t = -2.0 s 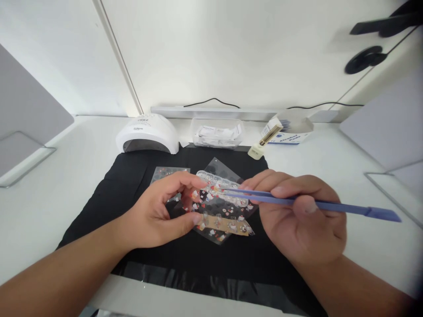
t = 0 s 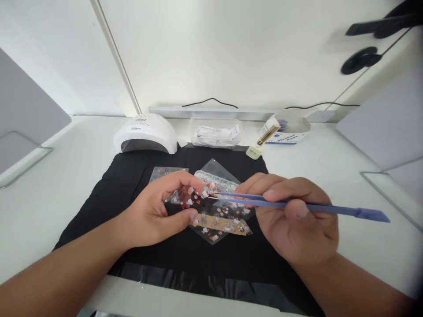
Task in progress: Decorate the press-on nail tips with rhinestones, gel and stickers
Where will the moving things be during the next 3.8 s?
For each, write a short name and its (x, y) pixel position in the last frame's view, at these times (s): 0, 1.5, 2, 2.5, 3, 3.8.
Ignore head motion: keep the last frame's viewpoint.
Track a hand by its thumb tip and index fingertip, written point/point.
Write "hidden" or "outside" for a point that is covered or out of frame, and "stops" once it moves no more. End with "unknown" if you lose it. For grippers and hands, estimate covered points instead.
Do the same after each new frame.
blue tweezers: (300, 206) (290, 212) (296, 218) stops
clear nail sticker sheet with white and orange designs: (213, 203) (211, 220) (213, 221) stops
left hand: (196, 211)/(204, 191) (201, 211)/(206, 188) (201, 209)/(207, 191) (199, 207)/(206, 198) (201, 209)/(207, 203) (202, 212)/(207, 210)
right hand: (293, 199)/(266, 199) (280, 205)/(254, 205) (276, 212)/(254, 208) (275, 212)/(254, 209) (280, 215)/(255, 210) (283, 214)/(258, 213)

